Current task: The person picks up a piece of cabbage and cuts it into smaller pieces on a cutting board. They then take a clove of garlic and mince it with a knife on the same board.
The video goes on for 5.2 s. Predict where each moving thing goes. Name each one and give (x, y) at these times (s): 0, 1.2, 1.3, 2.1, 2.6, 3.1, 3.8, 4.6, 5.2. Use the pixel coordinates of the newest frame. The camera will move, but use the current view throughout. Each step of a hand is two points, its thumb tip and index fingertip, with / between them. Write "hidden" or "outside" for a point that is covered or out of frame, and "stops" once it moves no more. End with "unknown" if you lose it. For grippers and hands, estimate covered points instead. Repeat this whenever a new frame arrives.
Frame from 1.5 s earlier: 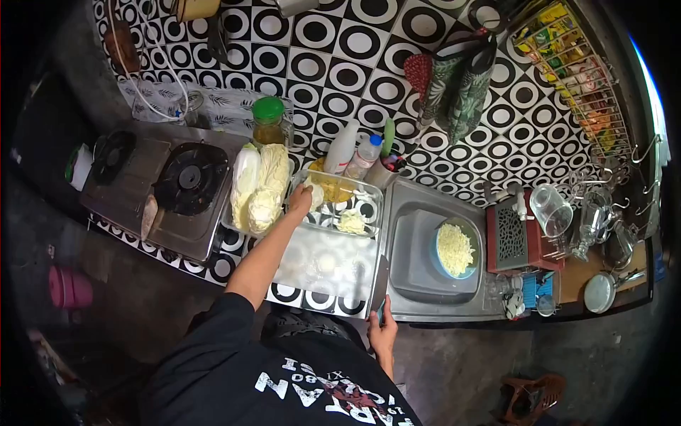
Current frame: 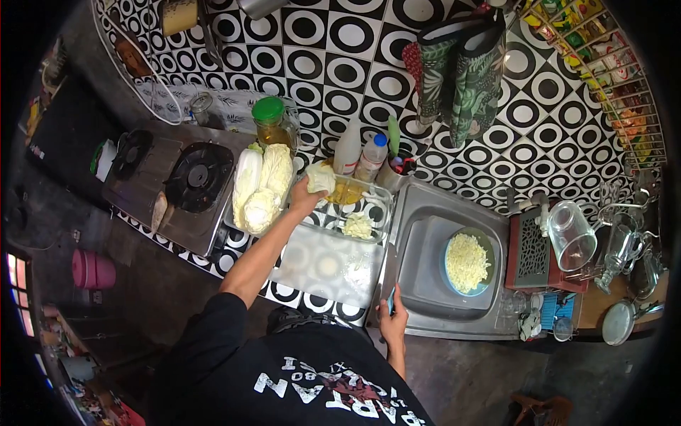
kitchen knife with blue handle: (390, 279) (369, 287) (366, 287) (318, 283) (311, 270) (304, 284) (369, 294) (377, 302) (353, 285)
pale cabbage leaf: (320, 179) (321, 186) (322, 191) (270, 258) (264, 263) (256, 264) (262, 262) (334, 255) (335, 252)
left hand: (326, 192)/(321, 178) (328, 193)/(321, 181) (329, 198)/(322, 187) (271, 266)/(269, 251) (264, 269)/(264, 255) (255, 271)/(255, 255) (263, 268)/(263, 251) (313, 258)/(302, 243) (333, 271)/(335, 259)
right hand: (382, 303)/(395, 286) (371, 310)/(381, 291) (367, 311)/(375, 292) (327, 315)/(326, 290) (317, 303)/(320, 278) (311, 314)/(316, 294) (358, 314)/(371, 302) (370, 319)/(379, 307) (345, 308)/(351, 303)

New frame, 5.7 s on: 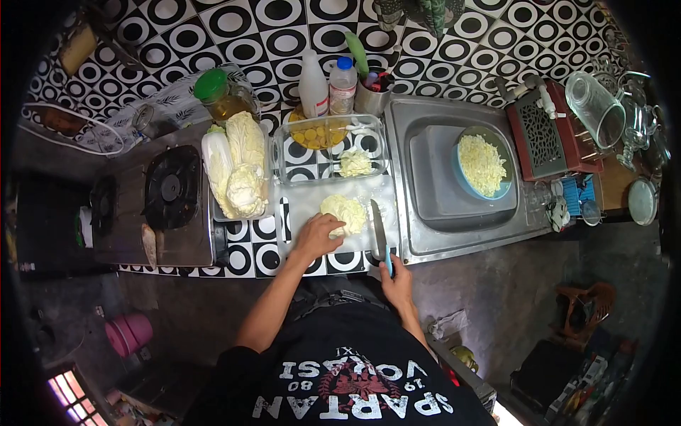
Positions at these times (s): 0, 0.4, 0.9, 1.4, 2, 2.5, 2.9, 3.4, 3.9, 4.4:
kitchen knife with blue handle: (381, 235) (352, 229) (354, 230) (351, 228) (344, 218) (349, 223) (353, 228) (348, 219) (358, 222) (339, 220)
right hand: (383, 264)/(386, 257) (362, 255)/(365, 254) (365, 258)/(372, 261) (362, 256)/(369, 259) (356, 253)/(363, 248) (364, 263)/(373, 253) (364, 265)/(373, 258) (355, 251)/(363, 248) (366, 250)/(374, 251) (353, 256)/(358, 251)

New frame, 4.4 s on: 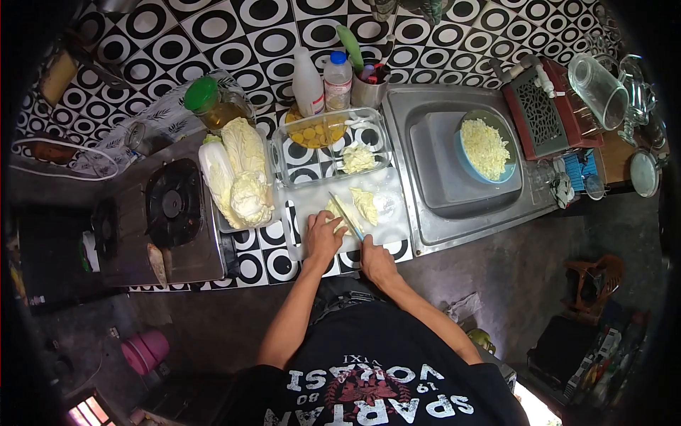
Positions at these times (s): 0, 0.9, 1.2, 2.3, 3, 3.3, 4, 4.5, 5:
kitchen knife with blue handle: (348, 218) (350, 220) (348, 218) (352, 219) (388, 215) (429, 225) (428, 214) (402, 224) (393, 233)
cut half of cabbage leaf: (365, 204) (365, 204) (365, 204) (365, 204) (365, 204) (364, 202) (314, 161) (312, 154) (312, 154)
left hand: (345, 230)/(341, 219) (345, 227)/(339, 219) (345, 228)/(340, 219) (345, 229)/(339, 218) (360, 222)/(345, 207) (380, 213)/(357, 198) (321, 170)/(310, 152) (336, 224)/(319, 207) (335, 218)/(329, 204)
right hand: (366, 253)/(370, 247) (368, 251)/(372, 245) (363, 252)/(369, 245) (373, 249)/(376, 242) (400, 247)/(403, 244) (429, 241)/(431, 245) (428, 231)/(431, 238) (412, 252)/(417, 254) (401, 259)/(405, 260)

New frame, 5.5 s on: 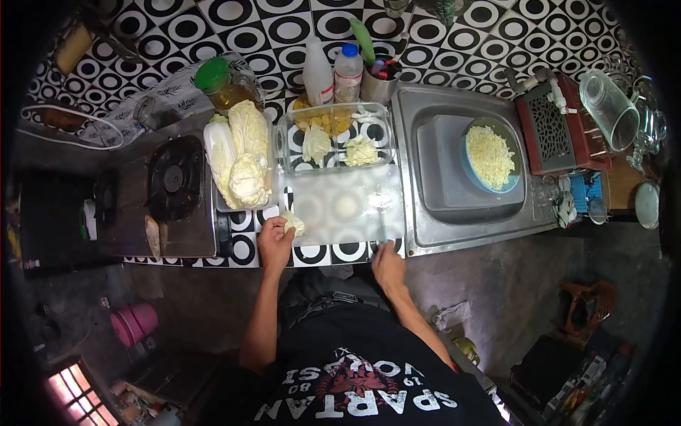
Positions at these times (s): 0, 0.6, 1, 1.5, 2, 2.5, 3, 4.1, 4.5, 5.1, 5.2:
kitchen knife with blue handle: (382, 218) (376, 222) (393, 213) (403, 221) (377, 231) (378, 231) (396, 223) (375, 227) (355, 220) (365, 217) (364, 214)
pale cabbage leaf: (292, 224) (298, 218) (313, 227) (360, 215) (340, 207) (339, 208) (342, 207) (336, 206) (344, 205) stops
left hand: (293, 230)/(285, 222) (298, 228)/(291, 217) (307, 235)/(301, 226) (353, 217)/(354, 197) (329, 219)/(324, 204) (327, 220)/(324, 213) (332, 219)/(322, 210) (324, 219)/(313, 215) (343, 214)/(339, 197) (346, 209)/(344, 197) (347, 209)/(346, 198)
right hand: (383, 246)/(388, 249) (374, 243)/(378, 245) (396, 236)/(398, 240) (409, 250)/(409, 250) (388, 258)/(391, 259) (386, 257)/(390, 258) (395, 252)/(397, 252) (380, 255)/(385, 259) (367, 244)/(374, 249) (377, 244)/(386, 243) (376, 242)/(384, 241)

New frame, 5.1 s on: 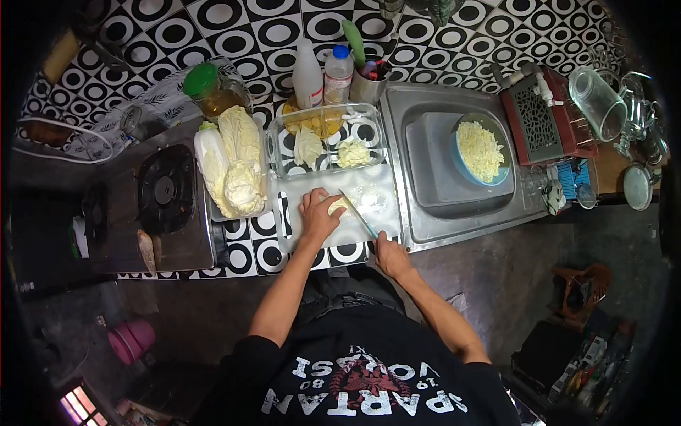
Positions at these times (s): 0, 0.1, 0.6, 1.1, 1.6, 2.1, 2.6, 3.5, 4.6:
kitchen knife with blue handle: (361, 217) (359, 215) (360, 218) (362, 221) (371, 235) (359, 222) (350, 212) (345, 212) (340, 214)
right hand: (375, 243)/(383, 242) (374, 241)/(381, 240) (378, 247)/(385, 243) (374, 249)/(383, 250) (386, 264)/(393, 264) (374, 249)/(383, 249) (363, 240)/(369, 235) (357, 238)/(366, 239) (353, 242)/(362, 240)

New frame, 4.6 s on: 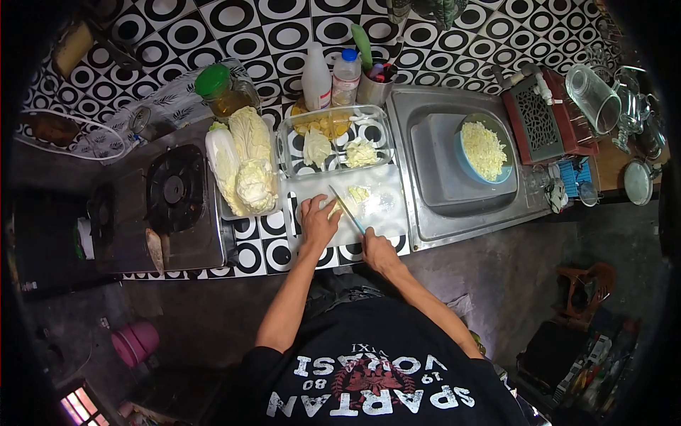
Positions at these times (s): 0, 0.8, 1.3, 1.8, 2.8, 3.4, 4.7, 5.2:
kitchen knife with blue handle: (349, 213) (344, 208) (359, 212) (353, 209) (340, 211) stops
left hand: (339, 213)/(336, 202) (339, 216)/(338, 206) (341, 221)/(336, 206) (338, 219)/(334, 207) (337, 220)/(334, 206) (337, 221)/(333, 210) (331, 218)/(333, 217) (331, 220)/(330, 212)
right hand: (362, 240)/(371, 238) (360, 240)/(365, 235) (371, 241)/(378, 239) (367, 243)/(370, 226) (353, 246)/(351, 220) (350, 241)/(346, 214) (354, 250)/(350, 220) (354, 246)/(350, 214)

